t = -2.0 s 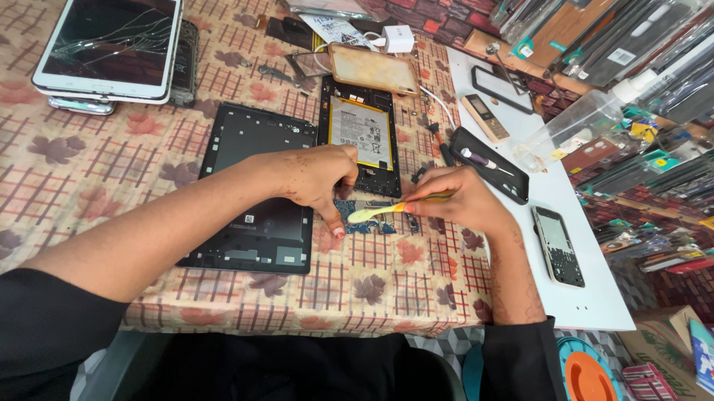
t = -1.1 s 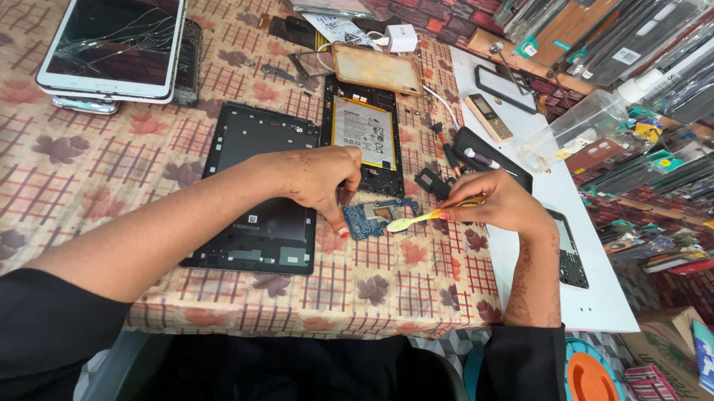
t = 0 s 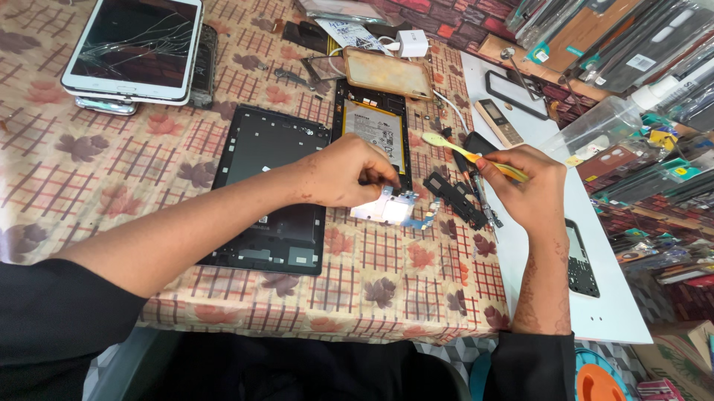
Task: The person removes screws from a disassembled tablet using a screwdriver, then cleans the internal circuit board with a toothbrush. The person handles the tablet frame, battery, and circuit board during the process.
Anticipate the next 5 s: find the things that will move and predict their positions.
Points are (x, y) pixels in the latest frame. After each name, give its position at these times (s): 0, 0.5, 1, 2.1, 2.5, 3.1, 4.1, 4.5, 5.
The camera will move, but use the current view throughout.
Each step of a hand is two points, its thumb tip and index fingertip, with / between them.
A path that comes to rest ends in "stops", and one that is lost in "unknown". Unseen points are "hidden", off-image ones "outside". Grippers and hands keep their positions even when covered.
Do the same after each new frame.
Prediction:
yellow toothbrush: (474, 158) (449, 204) (449, 218) (437, 203) (413, 201) (425, 202) (431, 222) (418, 214) (420, 202)
blue circuit board: (393, 209) (381, 224) stops
left hand: (376, 194)/(393, 185) (360, 207)/(375, 206) (368, 235)/(377, 217) (366, 237)/(359, 209) (365, 235)/(348, 200) (363, 237)/(338, 197) (362, 238)/(343, 197) (352, 247)/(373, 216) (350, 245)/(376, 201)
right hand: (481, 164)/(488, 156) (454, 209)/(455, 198) (455, 223)/(456, 211) (442, 210)/(447, 203) (419, 206)/(431, 200) (433, 204)/(441, 199) (438, 226)/(438, 216) (425, 221)/(436, 212) (428, 214)/(436, 208)

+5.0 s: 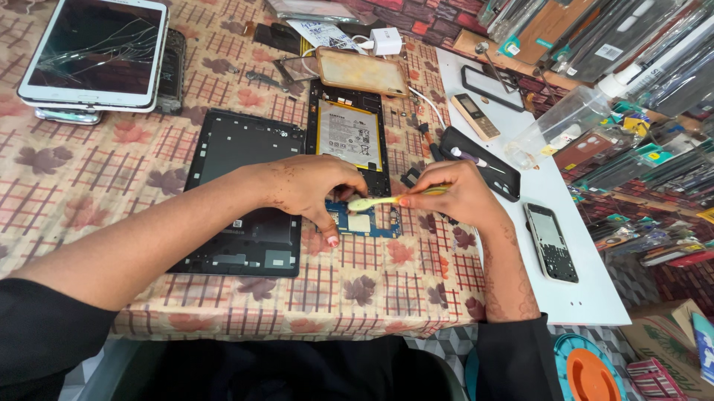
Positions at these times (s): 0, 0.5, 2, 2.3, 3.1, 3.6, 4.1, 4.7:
yellow toothbrush: (398, 199) (393, 214) (411, 201) (420, 217) (440, 205) (392, 207) (380, 198) (396, 194)
left hand: (329, 245)/(354, 200) (328, 247)/(356, 198) (328, 247)/(372, 172) (330, 247)/(372, 200) (330, 244)/(352, 215) (311, 237)/(355, 202) (311, 238)/(364, 180) (312, 234)/(366, 179)
right hand: (407, 211)/(413, 204) (401, 219)/(403, 209) (419, 209)/(423, 199) (428, 220)/(429, 213) (447, 208)/(450, 205) (403, 213)/(403, 200) (388, 201)/(392, 189) (403, 201)/(408, 188)

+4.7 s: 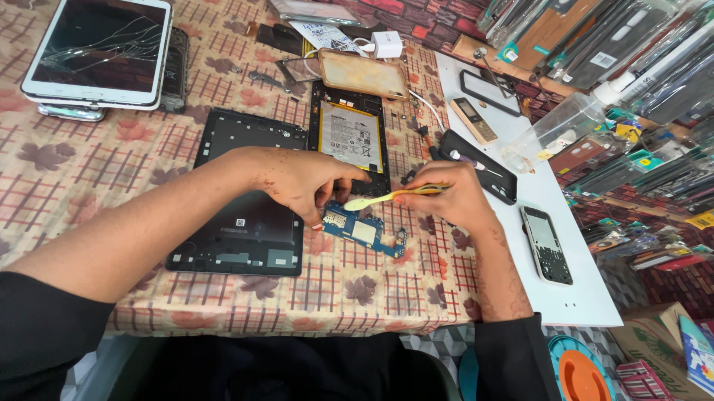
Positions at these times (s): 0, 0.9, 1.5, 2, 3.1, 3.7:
yellow toothbrush: (396, 194) (401, 212) (476, 158) (472, 171) (448, 156) (454, 158)
blue circuit board: (364, 231) (366, 230) (372, 230) (357, 262) (364, 249) (369, 228)
black plastic cover strip: (428, 186) (428, 186) (428, 186) (428, 186) (436, 187) (425, 204)
left hand: (312, 233)/(366, 178) (319, 233)/(347, 212) (337, 233)/(370, 206) (336, 264)/(350, 246) (337, 264)/(358, 236) (340, 243)/(356, 214)
right hand: (402, 201)/(407, 188) (409, 219)/(413, 207) (484, 164)/(489, 163) (480, 177)/(485, 176) (453, 181)/(457, 155) (452, 180)/(461, 158)

